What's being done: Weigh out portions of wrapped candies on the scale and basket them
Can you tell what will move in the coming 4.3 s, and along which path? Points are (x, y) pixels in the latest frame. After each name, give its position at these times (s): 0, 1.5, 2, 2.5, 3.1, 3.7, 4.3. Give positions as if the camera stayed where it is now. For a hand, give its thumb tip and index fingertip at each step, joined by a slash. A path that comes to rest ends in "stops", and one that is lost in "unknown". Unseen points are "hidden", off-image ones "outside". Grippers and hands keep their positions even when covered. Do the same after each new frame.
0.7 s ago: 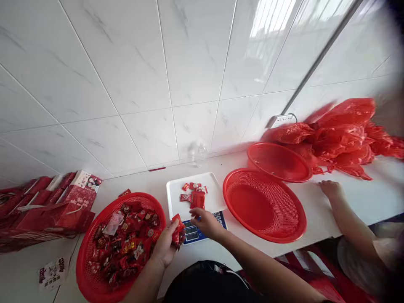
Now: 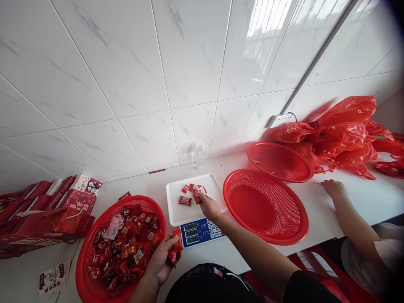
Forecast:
handful of red wrapped candies: (175, 247) (183, 246) (181, 245) (179, 244) (177, 250) (181, 249) (199, 233)
large red candy packet: (198, 196) hidden (238, 208) stops
dark red square candy packet: (185, 200) (185, 200) (184, 198) (214, 189) hidden hidden hidden
small orange-red candy: (186, 189) (186, 189) (186, 189) (186, 189) (186, 189) (200, 200) (250, 203)
left hand: (178, 237)/(175, 235) (188, 236)/(184, 232) unknown
right hand: (202, 202)/(197, 198) (231, 197)/(230, 189) (185, 207)/(183, 202) (218, 195)/(212, 192) (190, 196)/(191, 184) (204, 203)/(196, 201) (214, 222)/(209, 210)

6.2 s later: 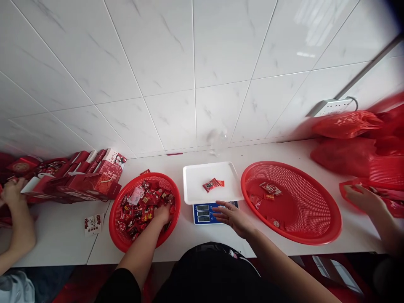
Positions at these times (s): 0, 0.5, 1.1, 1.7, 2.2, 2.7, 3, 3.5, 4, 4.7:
red candy packet with round logo: hidden (162, 196) (214, 202) (219, 192) (220, 191) (216, 194) (219, 189) stops
left hand: (173, 215)/(172, 207) (165, 195)/(163, 193) (204, 207)/(202, 202) (206, 213)/(207, 199) (180, 207)/(179, 197) (169, 218)/(168, 210) (171, 215)/(170, 213) (171, 222)/(171, 224) (166, 216)/(165, 211) (191, 201)/(191, 202)
right hand: (217, 206)/(216, 202) (216, 208)/(214, 207) (213, 202)/(215, 205) (206, 209)/(205, 211) (219, 185)/(218, 185) (214, 195)/(208, 186) (219, 195)/(213, 190) (221, 198)/(216, 191) (219, 204)/(215, 198) (204, 207)/(201, 199)

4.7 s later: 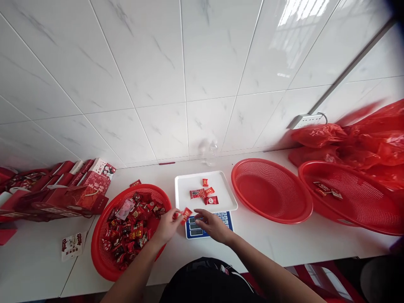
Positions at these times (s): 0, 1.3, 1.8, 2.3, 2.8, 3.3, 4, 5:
red candy packet with round logo: (211, 200) (211, 200) (211, 200) (216, 198) (219, 195) (264, 201) (264, 201) hidden
small orange-red candy: (186, 214) (214, 191) (214, 191) (214, 191) (214, 191) (214, 191) (208, 190) hidden
small dark red candy: hidden (196, 231) (202, 200) (202, 200) (202, 200) (202, 200) hidden hidden
left hand: (183, 215)/(183, 215) (200, 233)/(197, 235) (181, 222)/(181, 221) (159, 237)/(157, 230) (172, 234)/(166, 221) (186, 218)/(186, 204) (197, 190)/(199, 188) (216, 186)/(220, 175)
right hand: (196, 220)/(194, 211) (197, 230)/(202, 230) (211, 207)/(209, 197) (211, 206)/(205, 198) (220, 200)/(215, 193) (233, 194)/(230, 185) (214, 195)/(207, 192) (248, 194)/(243, 185)

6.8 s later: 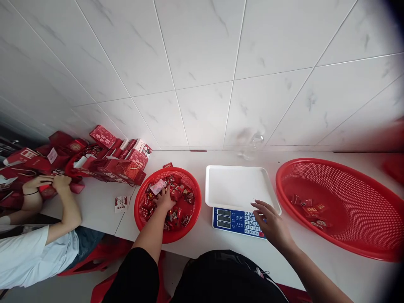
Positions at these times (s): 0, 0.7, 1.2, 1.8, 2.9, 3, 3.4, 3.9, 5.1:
dark red patterned candy packet: hidden hidden hidden (180, 189) (251, 189) (247, 186) stops
red candy packet with white picture: hidden hidden hidden hidden hidden hidden hidden (175, 194) (252, 198)
left hand: (176, 202)/(169, 186) (189, 204)/(183, 187) (186, 202)/(182, 189) (184, 194)/(183, 189) (219, 191)/(217, 180) (208, 189)/(208, 182) (187, 210)/(183, 196) (178, 199)/(175, 190) (188, 206)/(184, 194)
right hand: (254, 212)/(250, 206) (252, 219)/(248, 214) (254, 222)/(248, 216) (252, 222)/(245, 216) (253, 190)/(253, 189) (254, 190)/(256, 185) (242, 210)/(239, 206) (245, 216)/(242, 212) (241, 218)/(239, 213)

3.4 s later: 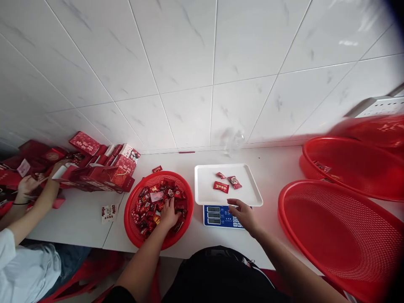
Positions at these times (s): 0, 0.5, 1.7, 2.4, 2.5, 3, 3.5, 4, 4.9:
red candy packet with white picture: hidden (166, 197) (237, 193) stops
bunch of red candy packets: hidden hidden hidden hidden hidden hidden (167, 192) (218, 213) (243, 206)
left hand: (178, 212)/(174, 198) (169, 202)/(166, 193) (179, 208)/(175, 196) (180, 199)/(181, 196) (177, 195)/(178, 196) (180, 211)/(177, 203) (172, 193)/(169, 188) (218, 204)/(213, 195) (208, 203)/(206, 196)
right hand: (229, 205)/(226, 201) (232, 210)/(230, 206) (228, 212)/(227, 207) (230, 216)/(227, 211) (230, 217)/(227, 211) (228, 217)/(225, 212) (226, 216)/(223, 211) (221, 209)/(220, 207) (243, 203)/(242, 202)

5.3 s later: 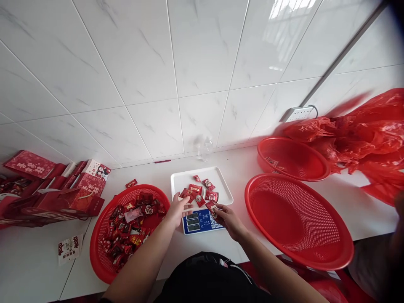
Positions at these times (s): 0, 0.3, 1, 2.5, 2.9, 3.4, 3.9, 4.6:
red candy packet with white lettering: (195, 189) (195, 189) (195, 189) (195, 189) (194, 188) (225, 187) hidden hidden
red candy packet with white picture: (211, 196) (211, 196) (212, 192) hidden (257, 204) hidden hidden hidden
bunch of red candy packets: (213, 209) (204, 217) (180, 230) (176, 235) (174, 236) (181, 234) (182, 235) (173, 236)
red candy packet with gold print: (186, 194) (187, 195) (187, 195) (187, 195) (187, 195) (187, 195) (187, 195) (216, 185)
left hand: (190, 197)/(184, 192) (204, 215)/(207, 215) (182, 222)/(184, 222) (180, 226)/(182, 228) (178, 226)/(180, 228) (185, 225)/(187, 227) (187, 225)/(188, 228) (177, 227)/(178, 229)
right hand: (213, 208)/(213, 205) (206, 216)/(206, 216) (216, 197)/(213, 191) (240, 192)/(241, 183) (193, 191)/(191, 183) (232, 185)/(229, 184) (212, 202)/(209, 192) (223, 188)/(215, 187)

